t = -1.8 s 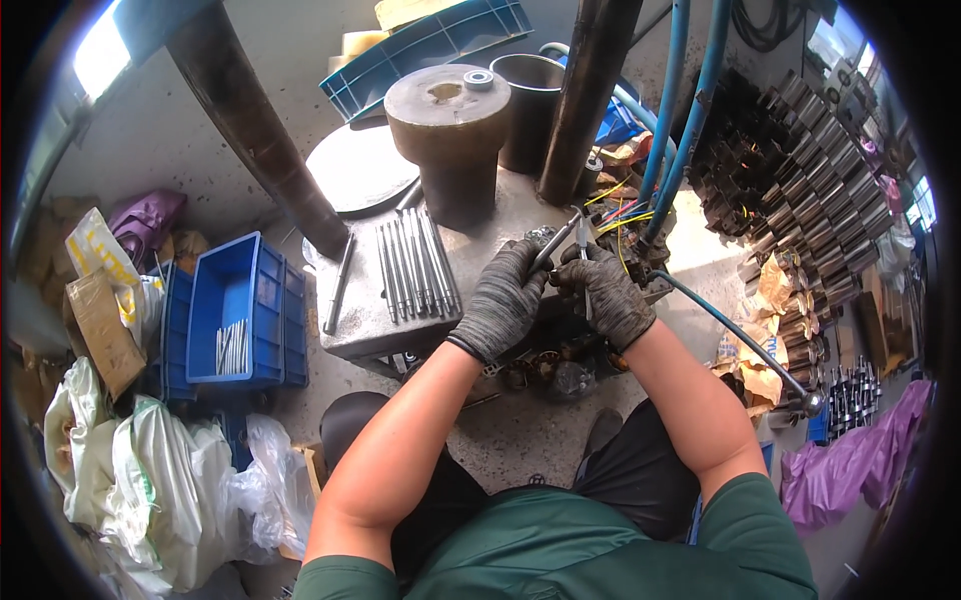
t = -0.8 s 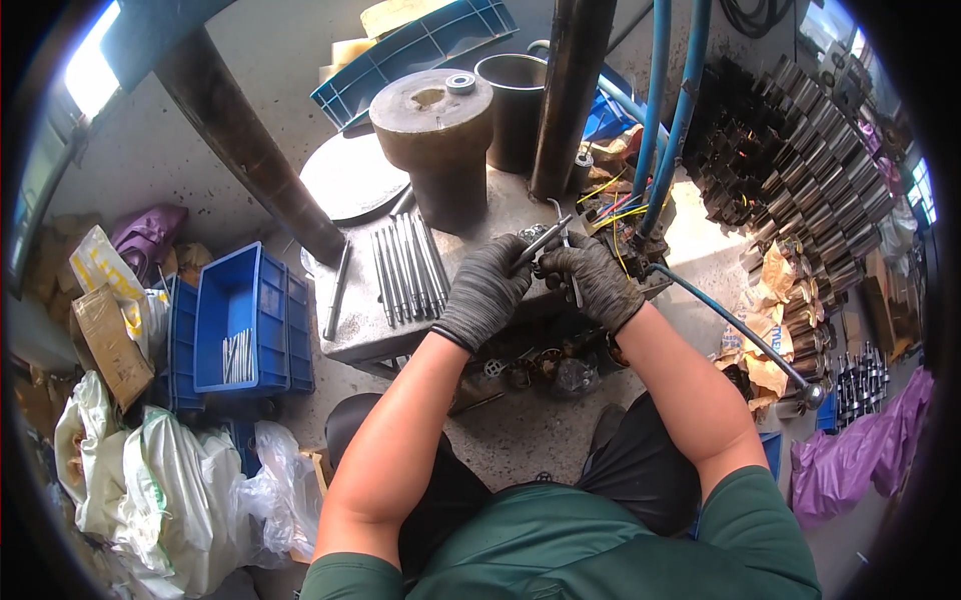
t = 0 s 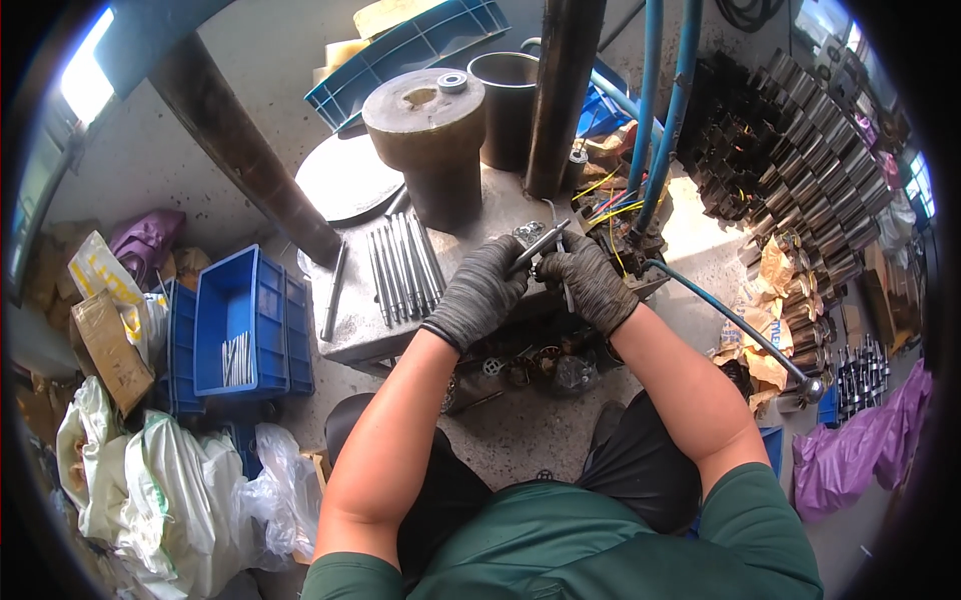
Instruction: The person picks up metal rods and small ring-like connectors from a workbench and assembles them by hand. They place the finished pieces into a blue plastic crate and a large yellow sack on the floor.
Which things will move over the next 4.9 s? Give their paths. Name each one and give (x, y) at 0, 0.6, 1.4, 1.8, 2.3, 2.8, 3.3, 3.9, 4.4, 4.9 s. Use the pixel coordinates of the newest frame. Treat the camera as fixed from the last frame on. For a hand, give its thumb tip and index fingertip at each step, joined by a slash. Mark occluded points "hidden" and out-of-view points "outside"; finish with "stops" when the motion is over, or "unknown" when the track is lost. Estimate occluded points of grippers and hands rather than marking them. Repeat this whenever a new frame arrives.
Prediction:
bent-nose circlip pliers: (563, 258) (564, 250) (564, 244) (542, 270) (543, 268) (573, 249) (592, 259) (597, 256) (575, 292) (551, 305)
steel rod: (535, 249) (496, 237) (456, 251) (453, 257) (454, 254) (468, 248) (482, 256) (483, 261) (512, 279) (508, 269)
left hand: (526, 272)/(521, 261) (519, 251)/(514, 249) (478, 249)/(477, 248) (474, 256)/(470, 257) (481, 257)/(470, 252) (461, 262)/(472, 267) (475, 277)/(475, 264) (468, 280)/(472, 266) (488, 288)/(495, 273) (475, 287)/(502, 267)
right hand: (539, 267)/(539, 256) (541, 256)/(528, 237) (558, 269)/(549, 210) (567, 277)/(533, 241) (558, 268)/(532, 244) (567, 261)/(561, 227) (585, 276)/(573, 237) (590, 282)/(573, 241) (575, 320)/(550, 284) (556, 330)/(528, 294)

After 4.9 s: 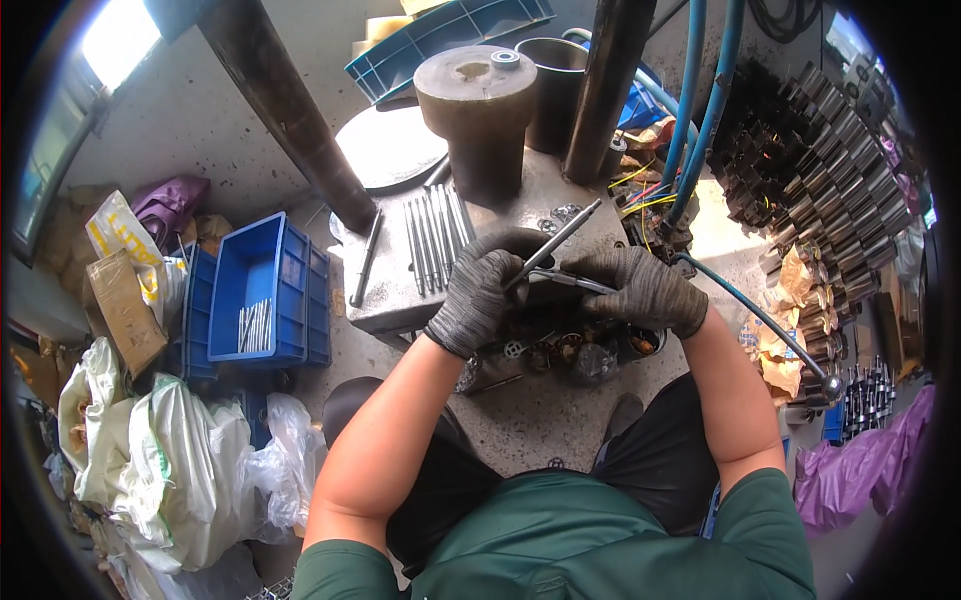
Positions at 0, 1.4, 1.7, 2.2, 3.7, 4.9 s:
bent-nose circlip pliers: (589, 285) (606, 250) (599, 254) (578, 270) (623, 258) (603, 268)
steel rod: (550, 246) (513, 229) (539, 238) (486, 229) (537, 253) (501, 250)
left hand: (516, 261)/(543, 244) (537, 258)/(536, 248) (560, 263)/(557, 262) (510, 235)/(504, 237) (520, 266)/(526, 244) (508, 253)/(522, 245)
right hand: (593, 310)/(567, 272) (574, 269)/(573, 242) (570, 269)/(572, 236) (598, 284)/(570, 235) (616, 276)/(603, 240) (604, 296)/(580, 266)

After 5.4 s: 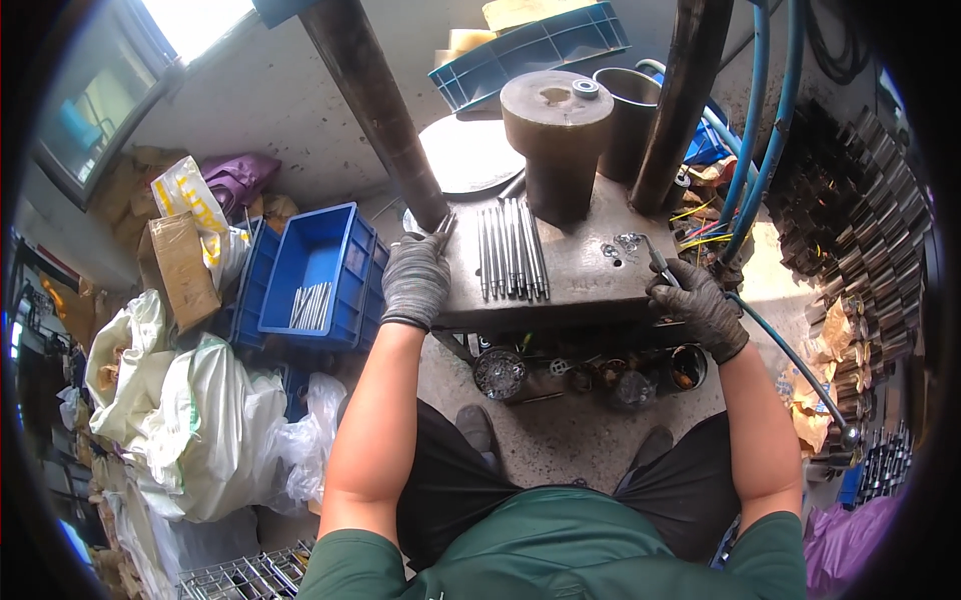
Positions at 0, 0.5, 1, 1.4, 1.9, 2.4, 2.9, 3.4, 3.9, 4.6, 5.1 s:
bent-nose circlip pliers: (668, 277) (647, 279) (659, 306) (666, 306) (678, 275) (648, 289) (623, 293) (626, 293) (668, 276) (631, 319) (627, 315)
steel rod: (482, 255) (482, 255) (464, 256) (446, 242) (486, 233) (590, 261) (544, 251) (556, 250) (582, 268) (602, 287) (598, 271)
left hand: (436, 260)/(442, 235) (473, 261)/(468, 238) (463, 278)/(457, 244) (437, 231)/(430, 207) (504, 238)/(502, 236) (608, 280)/(609, 282) (567, 266)/(563, 267) (570, 269)/(574, 275) (574, 288)/(574, 279) (577, 291)/(592, 285) (568, 291)/(590, 272)
right hand: (656, 290)/(647, 275) (659, 296)/(650, 267) (644, 310)/(641, 284) (650, 305)/(648, 292) (650, 282)/(656, 243) (622, 290)/(621, 265) (636, 308)/(619, 266) (642, 301)/(622, 270) (660, 281)/(654, 251) (629, 335)/(607, 304) (623, 330)/(604, 297)

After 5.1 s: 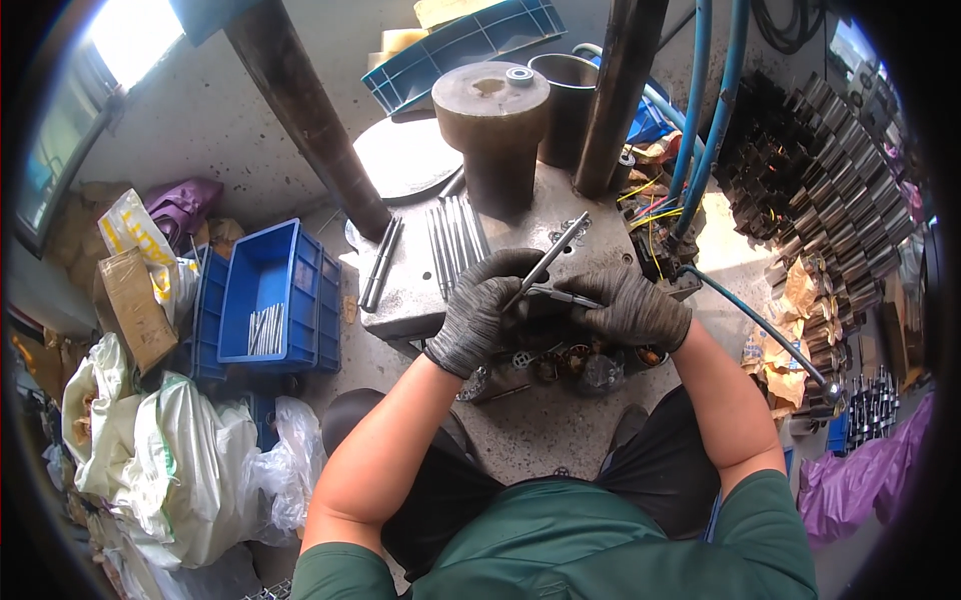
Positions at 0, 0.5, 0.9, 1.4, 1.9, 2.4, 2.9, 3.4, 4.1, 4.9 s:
bent-nose circlip pliers: (583, 301) (583, 311) (601, 300) (600, 293) (606, 284) (592, 280) (586, 285) (593, 281) (622, 290) (607, 308)
steel rod: (547, 261) (529, 258) (501, 247) (495, 238) (540, 257) (513, 244) (507, 247) (517, 246) (552, 280) (553, 297)
left hand: (519, 284)/(539, 263) (501, 272)/(526, 255) (489, 269)/(512, 237) (506, 266)/(507, 231) (554, 282)/(556, 273) (530, 262)/(526, 262) (525, 267)/(516, 264) (527, 263)/(529, 257) (533, 292)/(539, 270) (544, 295)/(560, 296)
right hand: (580, 317)/(556, 286) (583, 336)/(560, 309) (598, 304)/(586, 277) (594, 293)/(591, 275) (585, 293)/(591, 276) (600, 311)/(590, 252) (600, 295)/(577, 260) (602, 292)/(584, 259) (616, 309)/(598, 275) (606, 326)/(580, 290)

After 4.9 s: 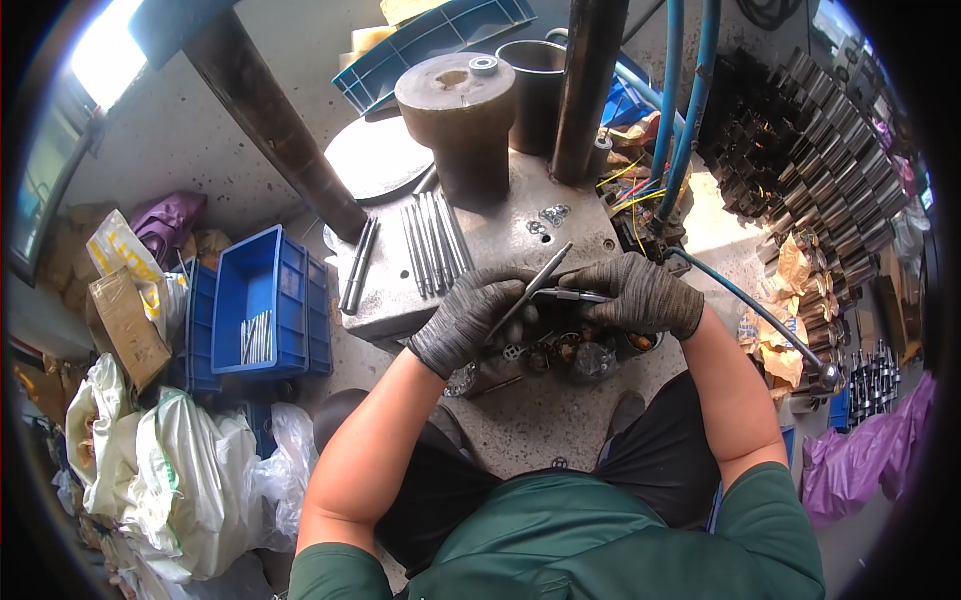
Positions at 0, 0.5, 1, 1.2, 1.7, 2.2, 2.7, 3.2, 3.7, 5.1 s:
bent-nose circlip pliers: (589, 297) (587, 289) (599, 253) (613, 241) (598, 235) (562, 268) (565, 282) (589, 237) (578, 255) (568, 271)
steel rod: (530, 289) (488, 262) (370, 266) stops
steel rod: (413, 253) (413, 253) (413, 253) (413, 253) (395, 254) (360, 250) (378, 237) (455, 235) (512, 252) (478, 255)
left hand: (522, 287)/(540, 288) (497, 274)/(511, 265) (377, 268)/(377, 254) (391, 259)/(382, 243) (407, 268)/(395, 244) (358, 236)/(345, 207) (391, 235)/(384, 234) (482, 246)/(481, 233) (537, 271)/(533, 263) (503, 269)/(503, 262)
right hand: (588, 316)/(560, 281) (584, 319)/(554, 281) (592, 277)/(573, 249) (600, 262)/(587, 238) (591, 246)/(581, 219) (555, 273)/(549, 253) (556, 285)/(554, 274) (560, 245)/(556, 218) (549, 268)/(553, 222) (583, 281)/(557, 236)

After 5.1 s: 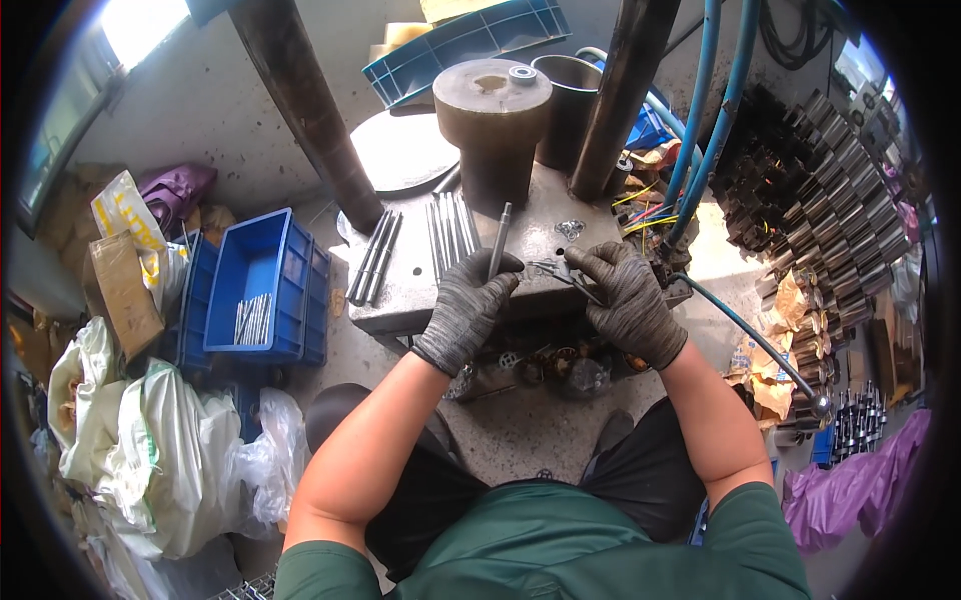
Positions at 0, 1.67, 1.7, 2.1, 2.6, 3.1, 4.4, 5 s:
bent-nose circlip pliers: (580, 285) (605, 274) (608, 276) (592, 304) (578, 313) (572, 313) (608, 281) (592, 284)
steel rod: (495, 259) (514, 271) (515, 272) (542, 276) (545, 275) (541, 267) (500, 253) (541, 277)
left hand: (517, 277)/(517, 270) (509, 288)/(511, 269) (510, 290)/(512, 270) (529, 288)/(537, 279) (516, 291)/(537, 270) (506, 284)/(533, 261) (515, 280)/(517, 263) (554, 297)/(557, 294)
right hand: (594, 296)/(573, 249) (600, 290)/(589, 254) (601, 293)/(589, 258) (594, 332)/(570, 291) (584, 339)/(555, 303) (568, 340)/(546, 294) (581, 294)/(590, 284) (562, 302)/(571, 280)

